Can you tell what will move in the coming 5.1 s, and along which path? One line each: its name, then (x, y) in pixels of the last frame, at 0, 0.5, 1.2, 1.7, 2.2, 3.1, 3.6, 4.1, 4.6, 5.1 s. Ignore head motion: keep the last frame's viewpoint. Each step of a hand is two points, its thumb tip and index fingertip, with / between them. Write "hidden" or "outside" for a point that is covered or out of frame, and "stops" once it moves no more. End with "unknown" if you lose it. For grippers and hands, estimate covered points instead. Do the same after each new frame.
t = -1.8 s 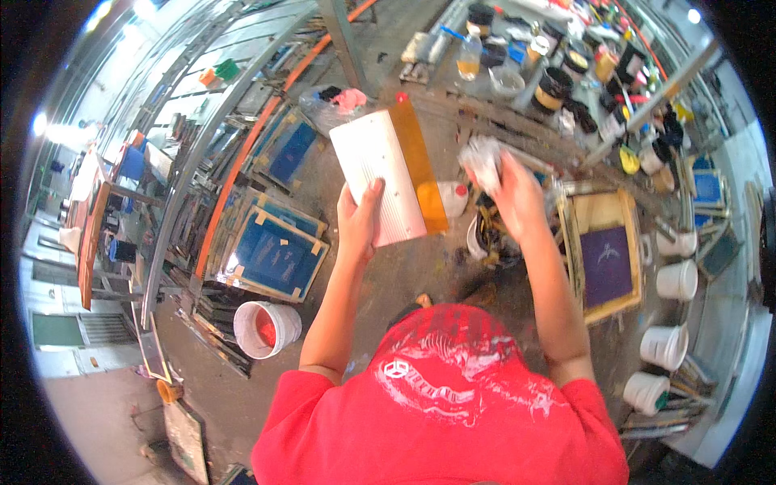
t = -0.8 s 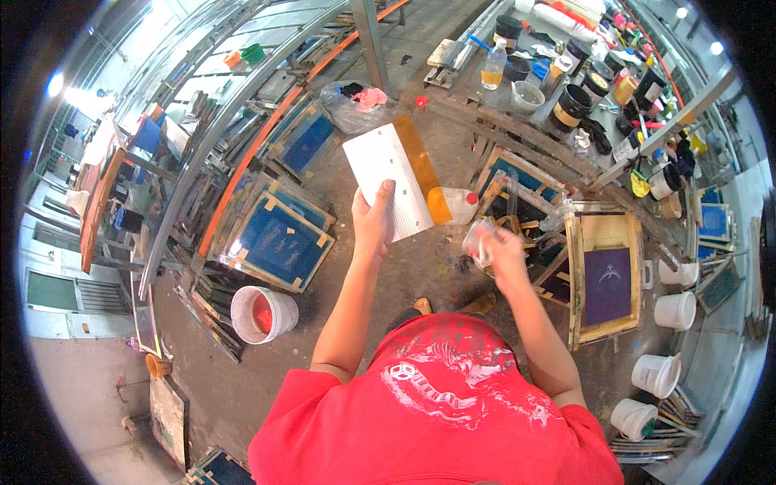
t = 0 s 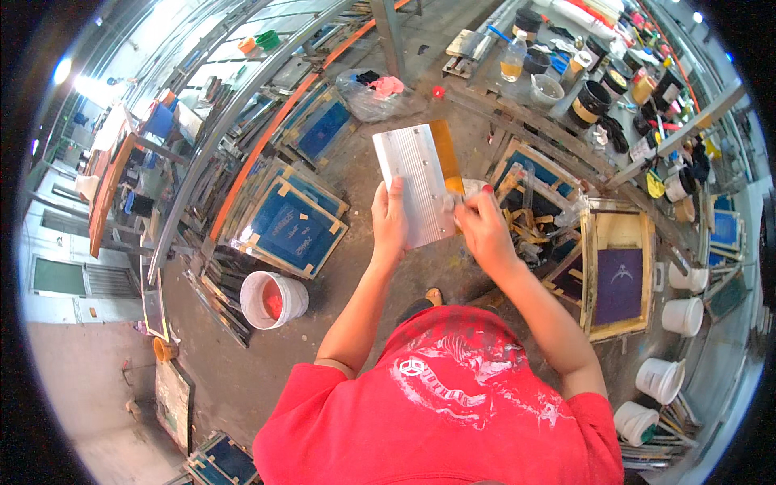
aluminum squeegee with orange blade: (420, 183) (427, 184) (392, 220) (394, 232) (401, 236) (404, 245) (403, 259) (428, 229) (445, 253) (452, 266)
crumpled white rag: (452, 204) (454, 199) (525, 218) (521, 220) (518, 234) (503, 230) (503, 220) (508, 199) (446, 188) (445, 199)
left hand: (402, 183)/(405, 182) (431, 191)/(414, 178) (415, 212)/(426, 227) (418, 223)/(425, 238) (421, 226)/(432, 244) (436, 242)/(437, 267) (420, 247)/(434, 264) (419, 230)/(417, 220) (439, 264)/(419, 214) (445, 284)/(432, 221)
right hand: (459, 213)/(458, 207) (466, 216)/(464, 208) (536, 217)/(533, 204) (533, 221)/(531, 207) (535, 227)/(525, 218) (510, 227)/(508, 212) (519, 213)/(514, 199) (512, 203)/(515, 184) (451, 200)/(449, 182) (455, 224)/(447, 208)

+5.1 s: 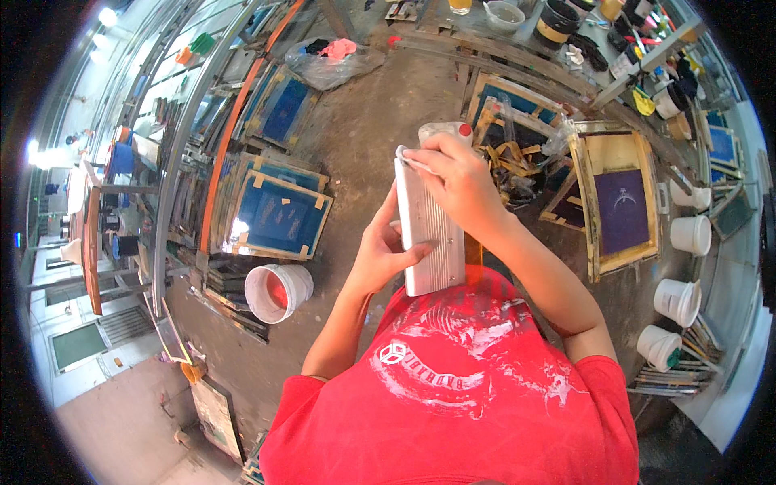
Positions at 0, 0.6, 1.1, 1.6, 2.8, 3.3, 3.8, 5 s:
aluminum squeegee with orange blade: (434, 228) (430, 214) (414, 211) (423, 194) (366, 206) (374, 219) (401, 189) (340, 206)
crumpled white rag: (409, 156) (413, 213) (462, 200) (452, 144) (506, 180) (502, 186) (498, 205) (472, 228)
left hand: (429, 250)/(402, 182) (423, 259)/(395, 185) (406, 241)/(403, 202) (399, 206)/(401, 189) (387, 197)/(409, 206) (397, 218)/(418, 232) (408, 223)/(403, 201) (348, 250)/(357, 205)
right hand: (426, 181)/(413, 165) (429, 222)/(419, 208) (478, 198)/(473, 182) (456, 145)/(458, 139) (515, 182)/(510, 165) (511, 188)/(506, 165) (511, 207)/(490, 196) (483, 229)/(466, 220)

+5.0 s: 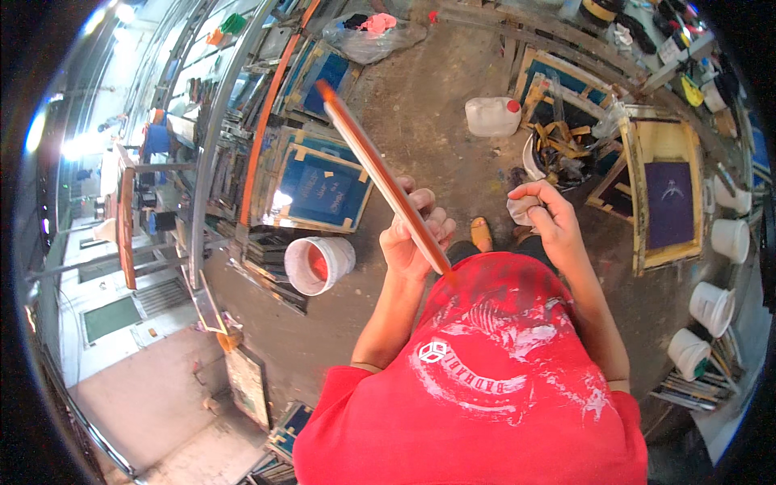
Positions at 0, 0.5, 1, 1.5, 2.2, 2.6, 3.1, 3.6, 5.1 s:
aluminum squeegee with orange blade: (386, 179) (326, 218) (316, 227) (413, 142) (418, 149) (431, 158) (429, 148) (509, 171) (685, 298)
crumpled white rag: (523, 209) (514, 211) (512, 214) (523, 211) (535, 185) (438, 63) (476, 109) (524, 181) (691, 274)
left hand: (392, 226)/(403, 179) (342, 226)/(360, 199) (340, 227)/(355, 207) (437, 208)/(411, 166) (441, 204)/(410, 166) (440, 195)/(412, 160) (415, 178)/(398, 157) (488, 185)/(481, 170) (677, 303)/(673, 287)
right hand: (534, 211)/(517, 200) (529, 215)/(513, 204) (529, 216)/(513, 208) (536, 214)/(520, 202) (543, 188)/(541, 164) (478, 98)/(450, 74) (508, 95)/(479, 91) (533, 175)/(547, 153) (712, 280)/(708, 268)

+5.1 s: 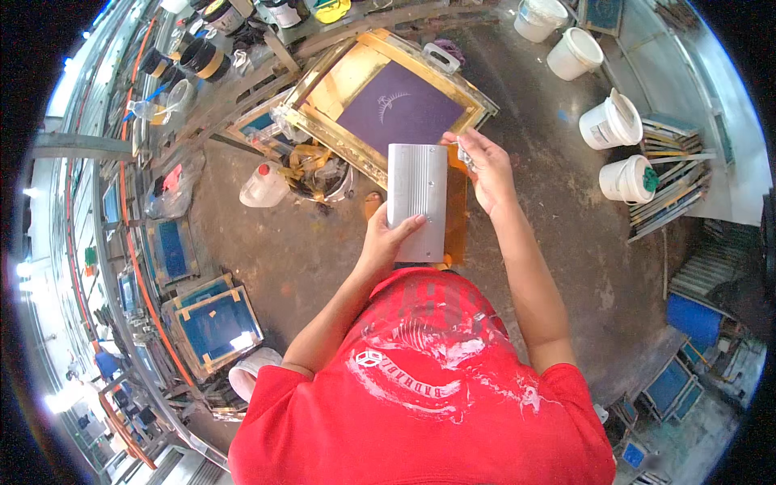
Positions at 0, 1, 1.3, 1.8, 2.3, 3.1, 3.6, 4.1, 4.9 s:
aluminum squeegee with orange blade: (426, 204) (326, 100) (357, 90) (357, 94) (346, 86) stops
crumpled white rag: (464, 154) (461, 256) (463, 280) (445, 294) (414, 172) (239, 109) (233, 63) stops
clear plastic tub with white spoon: (178, 97) (178, 97) (178, 97) (178, 97) (178, 97) (178, 97) (178, 97) (181, 100) (168, 159)
left hand: (421, 218)/(415, 204) (318, 108)/(316, 103) (346, 99)/(346, 87) (344, 103)/(336, 92) (350, 143)/(356, 146) (230, 108)/(243, 102) (209, 109)/(189, 125) (207, 101)/(191, 113) (204, 173)/(199, 143)
right hand: (464, 140)/(457, 133) (466, 244)/(469, 241) (470, 271)/(473, 268) (459, 288)/(456, 285) (418, 182)/(422, 171) (412, 233)/(412, 232) (389, 236)/(395, 235) (334, 192)/(342, 185) (158, 147)/(159, 139)

